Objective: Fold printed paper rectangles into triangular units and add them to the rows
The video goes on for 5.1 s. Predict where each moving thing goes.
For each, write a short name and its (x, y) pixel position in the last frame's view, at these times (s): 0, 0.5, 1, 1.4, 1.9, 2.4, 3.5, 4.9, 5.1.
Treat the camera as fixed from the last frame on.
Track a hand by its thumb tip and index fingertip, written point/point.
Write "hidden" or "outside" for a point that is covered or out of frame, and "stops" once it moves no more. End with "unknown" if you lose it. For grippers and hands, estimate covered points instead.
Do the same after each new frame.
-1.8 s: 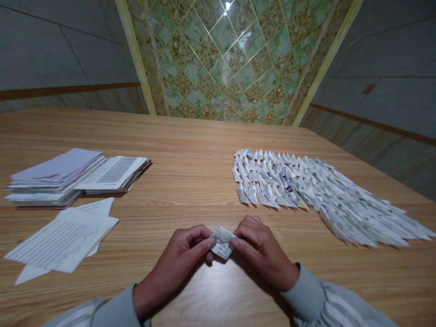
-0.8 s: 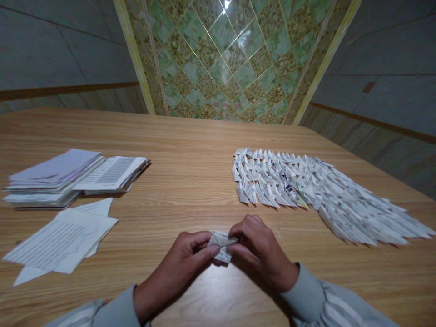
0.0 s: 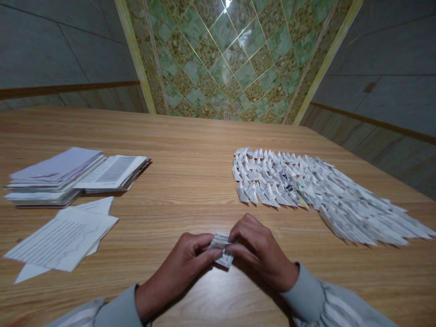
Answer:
small folded paper boat: (222, 250) (222, 251) (220, 252) (221, 253) (219, 258) (217, 240) (220, 246) (220, 244) (222, 239)
left hand: (225, 252)/(226, 265) (225, 245)/(222, 265) (223, 246)/(216, 264) (223, 246)/(215, 255) (228, 257)/(223, 267) (221, 241)/(223, 239) (216, 253)/(212, 257) (217, 251)/(217, 249) (216, 244)/(215, 249)
right hand: (227, 247)/(232, 250) (229, 240)/(232, 242) (225, 242)/(234, 256) (225, 242)/(232, 255) (224, 247)/(232, 260) (222, 243)/(228, 245) (224, 251)/(228, 252) (225, 245)/(224, 246) (221, 250)/(226, 246)

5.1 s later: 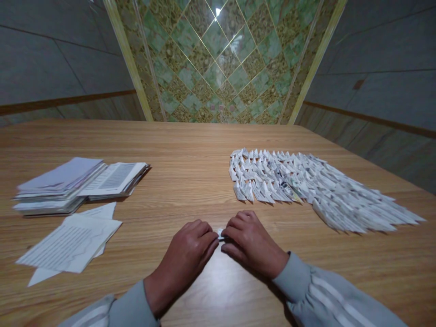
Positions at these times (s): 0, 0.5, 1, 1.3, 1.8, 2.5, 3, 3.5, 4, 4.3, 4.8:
small folded paper boat: (221, 235) (219, 238) (221, 236) (219, 237) (221, 243) (223, 223) (219, 237) (221, 241) (216, 237) (213, 236) (217, 243)
left hand: (216, 241)/(215, 245) (220, 240)/(216, 247) (212, 234)/(213, 241) (213, 237)/(211, 245) (214, 238)/(211, 245) (217, 238)/(220, 236) (219, 240)/(217, 237) (222, 241)/(220, 239) (215, 236)/(214, 230) (218, 236)/(212, 222) (221, 250)/(220, 228)
right hand: (220, 245)/(225, 242) (218, 242)/(225, 244) (226, 235)/(233, 239) (222, 239)/(225, 236) (223, 236)/(226, 242) (229, 230)/(230, 235) (221, 240)/(219, 239) (224, 234)/(224, 232) (227, 238)/(219, 240) (227, 240)/(217, 243) (220, 240)/(221, 245)

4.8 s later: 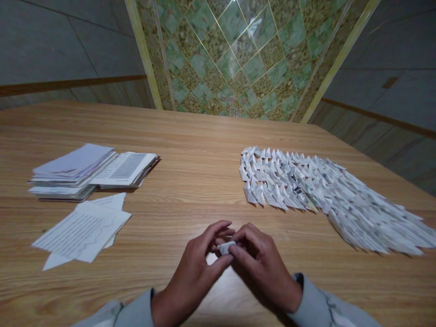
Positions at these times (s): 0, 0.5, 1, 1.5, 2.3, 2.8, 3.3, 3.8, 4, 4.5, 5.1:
small folded paper boat: (227, 248) (227, 255) (232, 259) (234, 259) (236, 253) (231, 246) (231, 259) (232, 256) (230, 258) (232, 258) (233, 246)
left hand: (231, 255)/(231, 232) (234, 255)/(229, 267) (235, 249)/(229, 259) (237, 259)/(230, 272) (236, 254)/(233, 265) (231, 249)/(233, 251) (231, 250)/(231, 261) (229, 245)/(227, 262) (229, 247)/(227, 263) (226, 245)/(223, 261) (219, 233)/(222, 241)
right hand: (231, 246)/(232, 252) (232, 247)/(234, 257) (233, 243)/(238, 257) (235, 243)/(239, 256) (235, 241)/(235, 251) (234, 243)/(234, 247) (229, 256)/(232, 253) (234, 247)/(225, 244) (231, 249)/(227, 250) (237, 241)/(238, 252) (240, 237)/(239, 245)

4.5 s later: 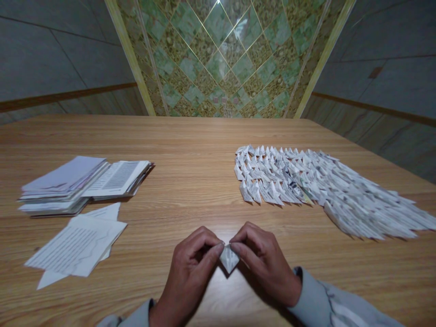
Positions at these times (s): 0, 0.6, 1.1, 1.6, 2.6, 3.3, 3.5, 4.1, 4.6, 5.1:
small folded paper boat: (229, 258) (229, 246) (231, 259) (226, 238) (224, 237) (227, 238) (227, 239) (226, 244) (226, 239) (229, 232)
left hand: (222, 245)/(220, 262) (214, 235)/(218, 242) (228, 250)/(230, 254) (215, 231)/(217, 234) (219, 240)/(218, 223) (226, 241)/(226, 236) (224, 239)/(223, 244) (226, 245)/(225, 258) (220, 232)/(219, 247) (219, 231)/(227, 245)
right hand: (234, 241)/(235, 252) (236, 236)/(236, 245) (229, 245)/(228, 251) (246, 230)/(243, 236) (236, 243)/(234, 251) (234, 240)/(237, 245) (235, 240)/(238, 244) (227, 249)/(233, 251) (232, 239)/(239, 249) (238, 230)/(244, 245)

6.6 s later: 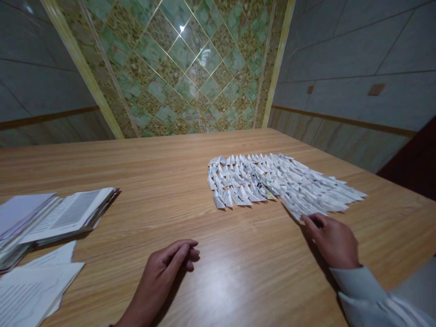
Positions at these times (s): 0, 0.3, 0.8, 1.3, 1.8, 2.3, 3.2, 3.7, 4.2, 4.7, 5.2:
small folded paper boat: (296, 213) (290, 209) (288, 208) hidden hidden hidden hidden hidden hidden hidden hidden
printed sheet with gray panel: (70, 213) (70, 213) (70, 213) (70, 213) (70, 213) (77, 205) (181, 249) (198, 246) (197, 244) (191, 240) (113, 231)
left hand: (191, 246)/(198, 249) (191, 246)/(198, 250) (189, 245)/(198, 250) (190, 244)/(198, 250) (129, 217)/(131, 205) (88, 220)/(83, 219) (196, 272)/(204, 267) (193, 272)/(200, 267) (186, 258)/(192, 257) (183, 258)/(184, 261) (116, 247)/(111, 251)
right hand: (305, 217)/(307, 223) (296, 213)/(301, 222) (295, 212)/(301, 220) (263, 222)/(260, 218) (210, 255)/(204, 261) (207, 259)/(203, 270) (211, 264)/(201, 261) (220, 252)/(221, 259) (216, 247)/(226, 257) (217, 249)/(213, 242) (220, 244)/(212, 240)

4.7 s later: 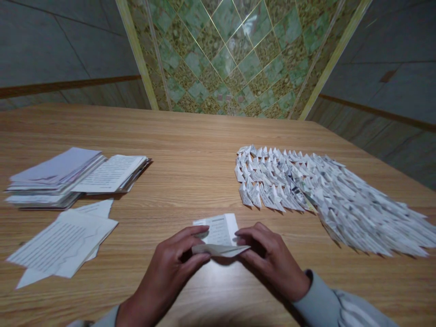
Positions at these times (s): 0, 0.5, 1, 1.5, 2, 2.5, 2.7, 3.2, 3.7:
printed sheet with gray panel: (218, 238) (142, 203) (129, 197) (234, 248) (233, 242) (230, 237) stops
printed sheet with dense text: hidden (127, 199) (139, 212) stops
left hand: (204, 249)/(205, 252) (143, 217)/(139, 218) (125, 216)/(134, 207) (219, 270)/(226, 271) (217, 248)/(224, 230) (227, 269)/(238, 247) (232, 299)/(245, 252) (232, 310)/(242, 253) (230, 308)/(242, 255)
right hand: (239, 250)/(237, 241) (243, 245)/(235, 239) (244, 244)/(235, 237) (245, 257)/(246, 263) (244, 241)/(253, 251) (242, 233)/(249, 241) (242, 232)/(249, 240) (243, 230)/(249, 238) (245, 227)/(247, 223)

